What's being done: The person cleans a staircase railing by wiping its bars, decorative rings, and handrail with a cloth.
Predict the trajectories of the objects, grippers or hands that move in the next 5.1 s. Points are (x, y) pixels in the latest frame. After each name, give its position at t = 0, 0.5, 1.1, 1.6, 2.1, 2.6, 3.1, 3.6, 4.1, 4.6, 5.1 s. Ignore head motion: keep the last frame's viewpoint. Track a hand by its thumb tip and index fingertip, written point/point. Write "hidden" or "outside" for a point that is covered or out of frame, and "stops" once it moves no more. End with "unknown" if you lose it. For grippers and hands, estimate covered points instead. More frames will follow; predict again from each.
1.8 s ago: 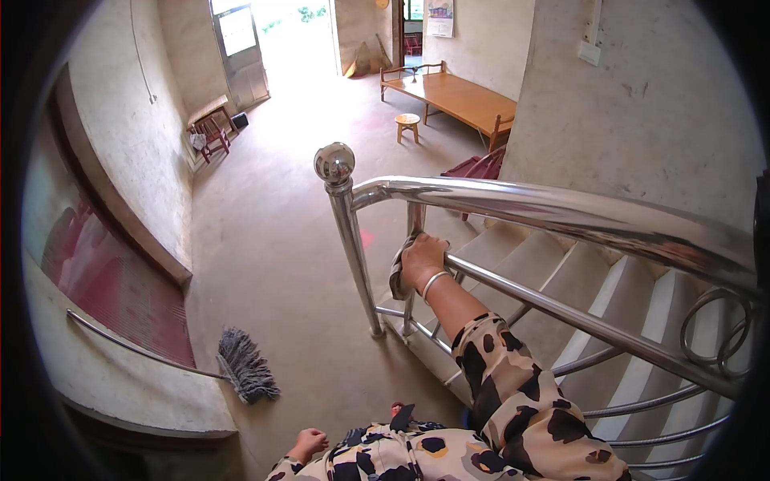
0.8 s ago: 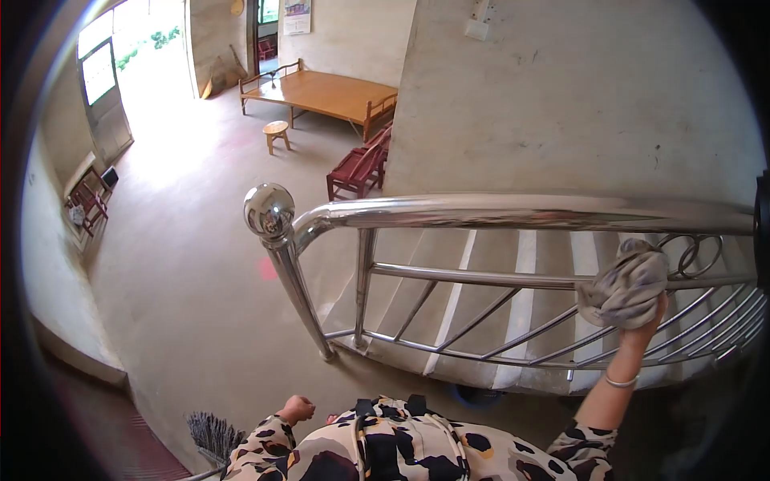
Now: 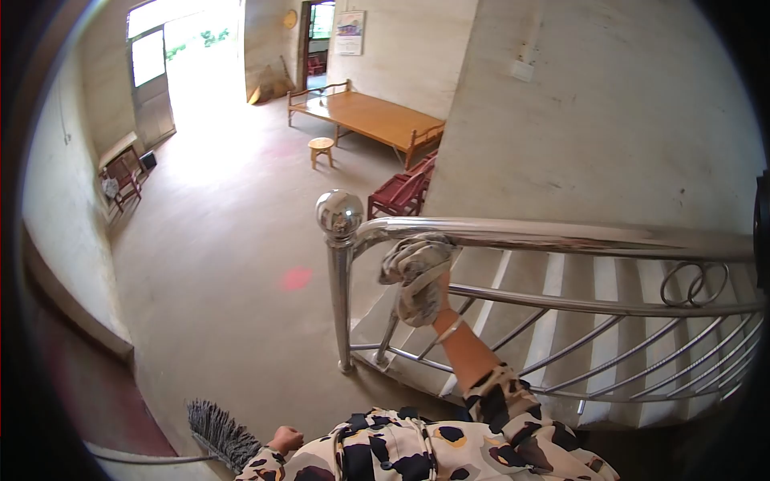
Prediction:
gray cleaning cloth: (417, 274) (359, 250) (349, 269) (454, 268) (403, 306) (382, 301) (403, 288) (408, 303) (400, 316) (381, 302) (356, 281)
left hand: (302, 436)/(302, 438) (314, 438)/(315, 441) (314, 437)/(314, 440) (307, 447)/(307, 451) (325, 431)/(324, 433) (308, 454)/(308, 458) (306, 463)/(306, 466) (311, 464)/(310, 466) (312, 457)/(312, 459) (312, 457)/(314, 460) (307, 477)/(308, 480)
right hand: (435, 258)/(416, 262) (364, 255)/(363, 237) (348, 266)/(342, 258) (449, 263)/(448, 261) (404, 299)/(404, 291) (395, 289)/(390, 288) (418, 281)/(406, 276) (414, 299)/(412, 293) (401, 318)/(399, 317) (384, 302)/(387, 296) (365, 286)/(358, 275)

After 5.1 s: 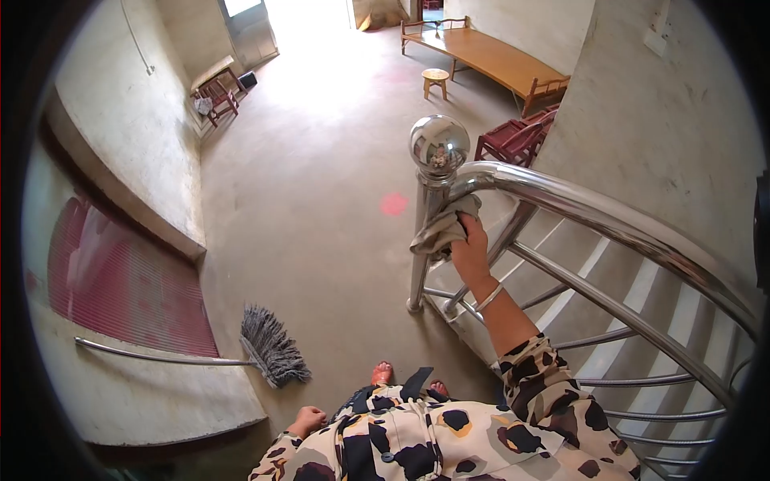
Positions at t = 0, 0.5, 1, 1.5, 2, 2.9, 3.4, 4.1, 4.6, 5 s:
gray cleaning cloth: (444, 228) (436, 250) (410, 269) (398, 236) (394, 275) (495, 187) (470, 200) (531, 258) (568, 297) (705, 384)
left hand: (325, 413)/(326, 416) (344, 386)/(344, 388) (330, 402)/(331, 404) (329, 410)/(331, 411) (306, 427)/(308, 429) (295, 376)/(295, 380) (332, 365)/(331, 366) (350, 371)/(349, 373) (336, 372)/(331, 371) (392, 358)/(389, 360)
right hand: (453, 237)/(449, 222) (440, 257)/(436, 242) (416, 275)/(409, 265) (398, 245)/(401, 235) (402, 289)/(401, 286) (482, 206)/(491, 186) (473, 221)/(470, 200) (545, 263)/(543, 258) (589, 304)/(588, 301) (699, 396)/(711, 385)

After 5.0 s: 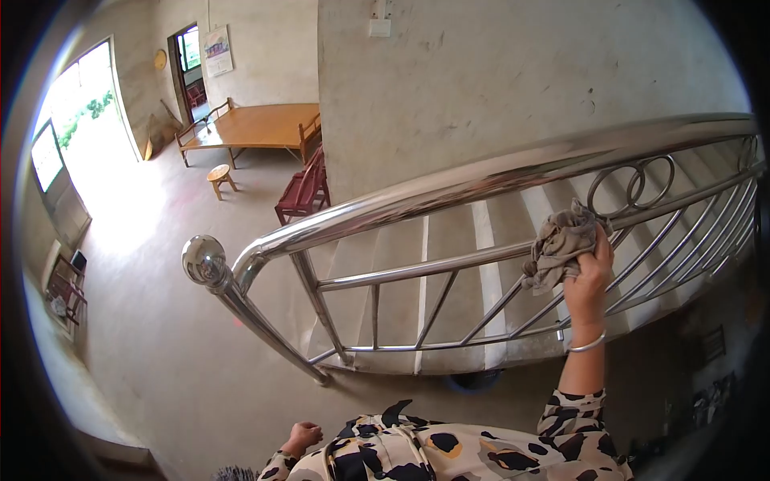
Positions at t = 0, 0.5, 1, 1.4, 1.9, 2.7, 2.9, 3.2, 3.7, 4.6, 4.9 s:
gray cleaning cloth: (562, 245) (474, 273) (552, 266) (499, 322) (516, 291) (454, 286) (439, 311) (428, 330) (438, 319) (379, 345) (380, 298)
left hand: (320, 429)/(320, 432) (305, 454)/(302, 456) (323, 447)/(321, 449) (310, 459)/(306, 459) (328, 450)/(325, 450) (327, 453)/(326, 454) (321, 461)/(319, 462) (311, 477)/(309, 478) (327, 457)/(326, 459) outside outside
right hand: (566, 257)/(570, 240) (487, 282)/(489, 266) (544, 278)/(563, 264) (503, 313)/(511, 303) (520, 281)/(517, 277) (472, 284)/(456, 274) (446, 304)/(439, 296) (423, 320)/(420, 317) (435, 307)/(434, 301) (369, 336)/(371, 333) (373, 304)/(377, 293)

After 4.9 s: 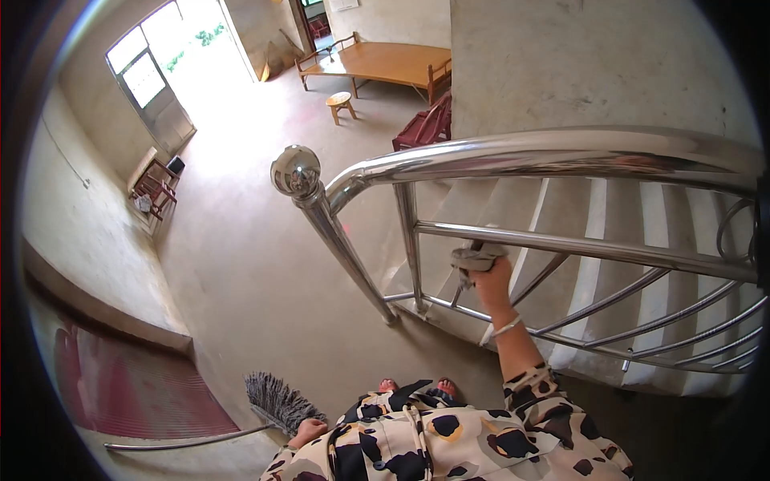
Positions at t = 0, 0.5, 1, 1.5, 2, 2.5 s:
gray cleaning cloth: (476, 259) (431, 287) (415, 272) (390, 249) (407, 231) (543, 252)
left hand: (327, 426)/(325, 426) (333, 408)/(332, 410) (310, 428)/(309, 428) (323, 395)/(325, 398) (330, 403)/(330, 406) (348, 383)/(345, 383)
right hand: (467, 262)/(475, 252) (430, 284)/(435, 275) (403, 272)/(407, 266) (399, 249)/(401, 235) (424, 236)/(428, 230) (564, 266)/(564, 256)

